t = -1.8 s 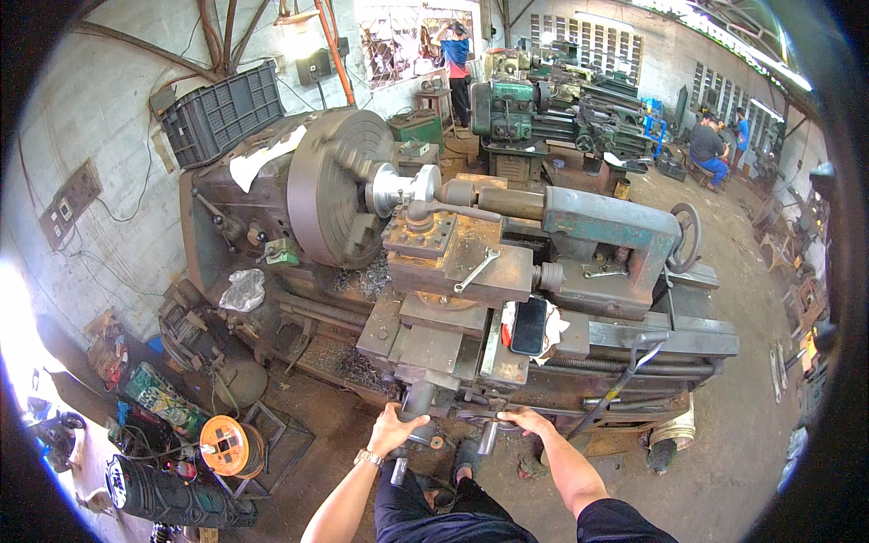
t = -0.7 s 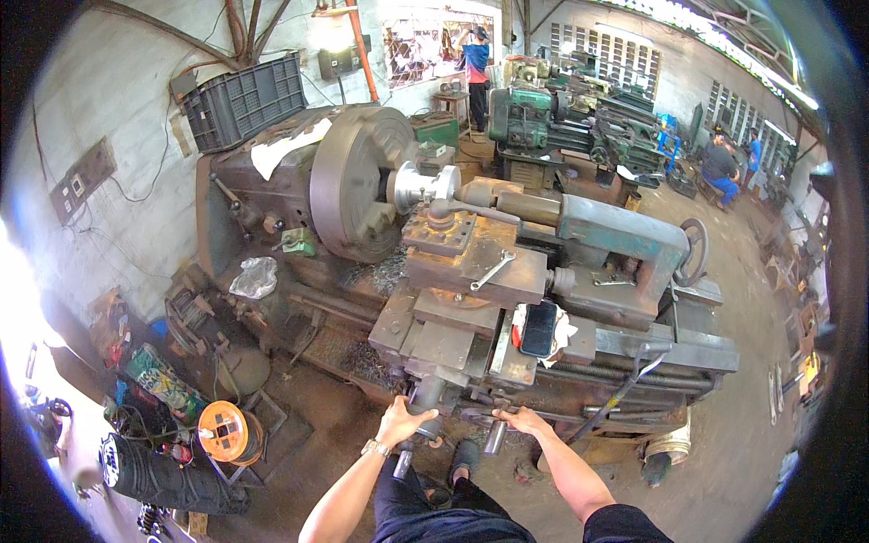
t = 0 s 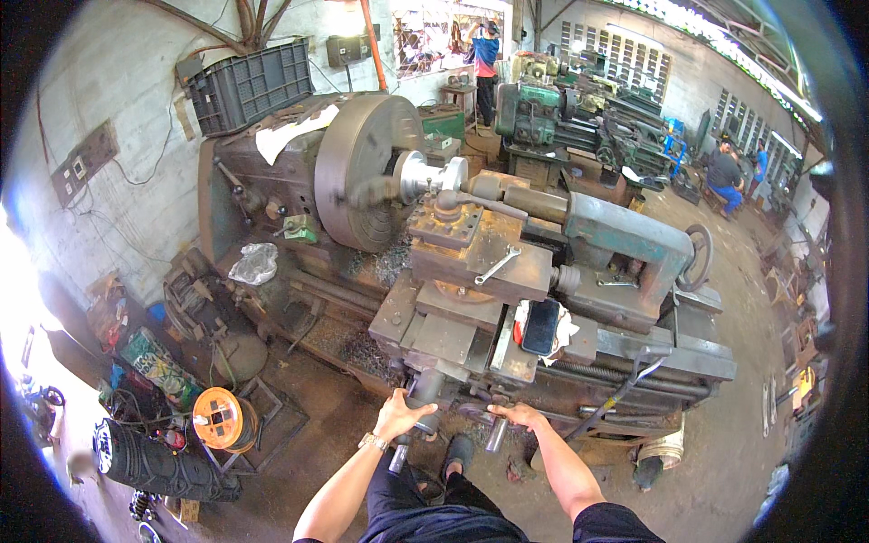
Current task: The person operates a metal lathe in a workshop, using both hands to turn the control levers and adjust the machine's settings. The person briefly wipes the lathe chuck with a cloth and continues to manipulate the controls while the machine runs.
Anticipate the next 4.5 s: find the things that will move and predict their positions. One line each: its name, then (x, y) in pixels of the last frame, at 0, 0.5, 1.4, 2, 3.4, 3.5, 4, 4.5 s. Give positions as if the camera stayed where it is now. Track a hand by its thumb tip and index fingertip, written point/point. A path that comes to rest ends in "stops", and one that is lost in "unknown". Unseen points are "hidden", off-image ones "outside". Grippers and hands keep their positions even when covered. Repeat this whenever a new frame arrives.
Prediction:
right hand: (489, 411)/(503, 418) (492, 409)/(503, 421) (497, 409)/(504, 423) (499, 411)/(504, 422) (507, 412)/(504, 422) (506, 412)/(503, 422) (481, 407)/(496, 409) (484, 410)/(495, 419)

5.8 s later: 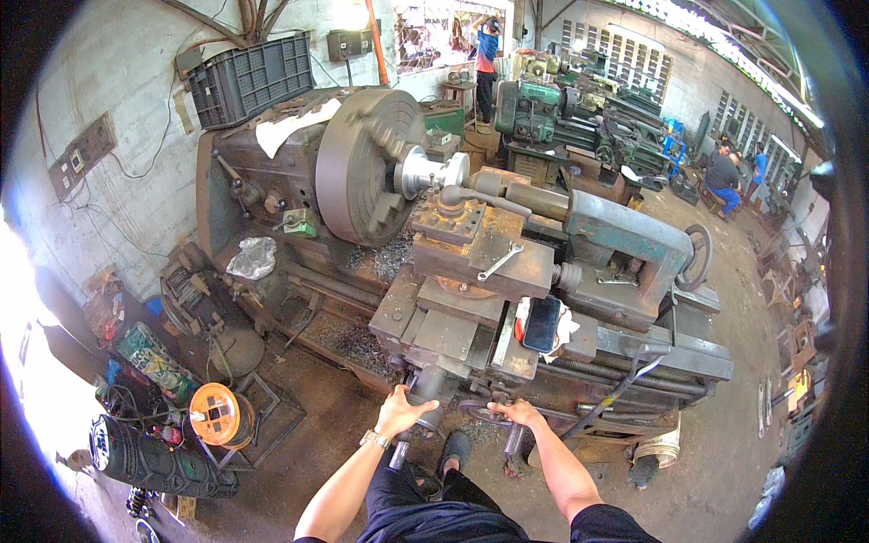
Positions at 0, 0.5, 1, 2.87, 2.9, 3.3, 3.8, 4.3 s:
right hand: (490, 408)/(500, 417) (491, 409)/(504, 419) (494, 409)/(502, 416) (504, 418)/(511, 419) stops

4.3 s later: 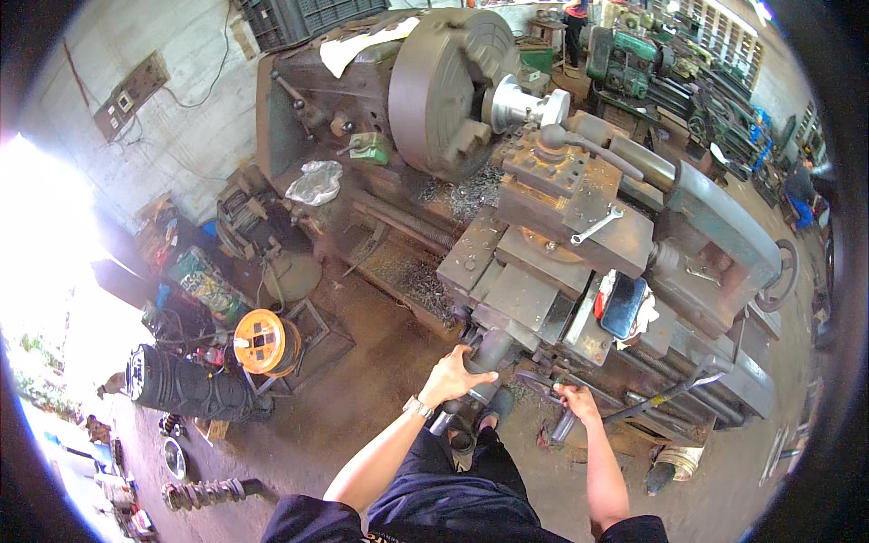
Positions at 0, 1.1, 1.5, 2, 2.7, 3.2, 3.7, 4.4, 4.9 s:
carriage handwheel with steel handle: (546, 391) (548, 390) (546, 389) (545, 390) (547, 389) (553, 392) (564, 400) hidden hidden
left hand: (496, 376)/(466, 350) (496, 378)/(466, 352) (440, 404)/(436, 388) (465, 430)/(458, 439) (441, 399)/(425, 403) (478, 437)/(475, 434) (376, 164)/(341, 148) (365, 126)/(364, 105) (297, 85)/(289, 67)
right hand: (557, 389)/(562, 401) (561, 390)/(561, 398) (561, 388)/(561, 401) (559, 390)/(559, 400) (563, 387)/(562, 400) (571, 390)/(568, 398) (585, 398)/(579, 397) (581, 407)/(583, 401) (579, 422)/(591, 409)

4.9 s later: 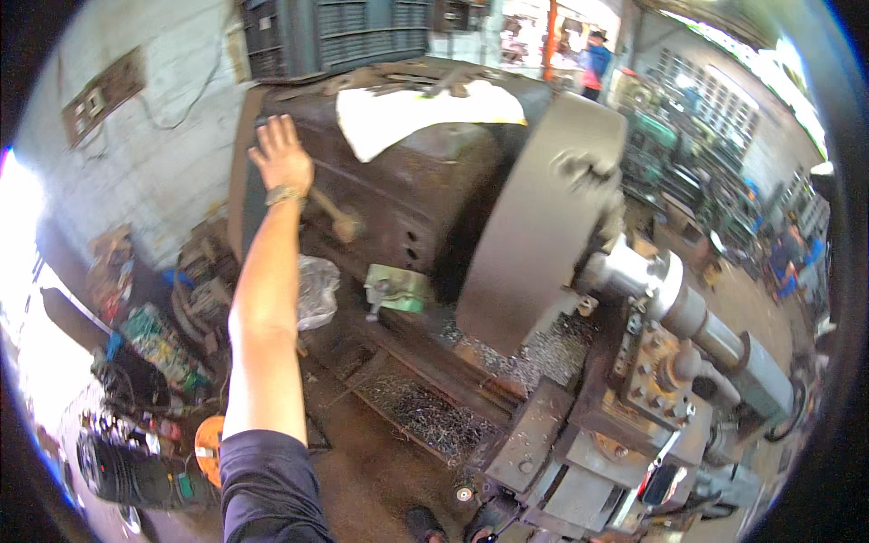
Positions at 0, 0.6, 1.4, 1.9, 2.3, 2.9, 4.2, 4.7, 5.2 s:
headstock lever with brass-colored hub: (334, 216) hidden hidden (356, 244) (356, 244) (356, 244) hidden hidden hidden
left hand: (292, 147)/(284, 116) (386, 399)/(392, 390) outside/(470, 535) outside/(470, 535) outside/(477, 537) outside unknown
right hand: outside/(597, 535) outside/(576, 542) outside/(591, 537) outside outside (662, 528)/(642, 499) unknown

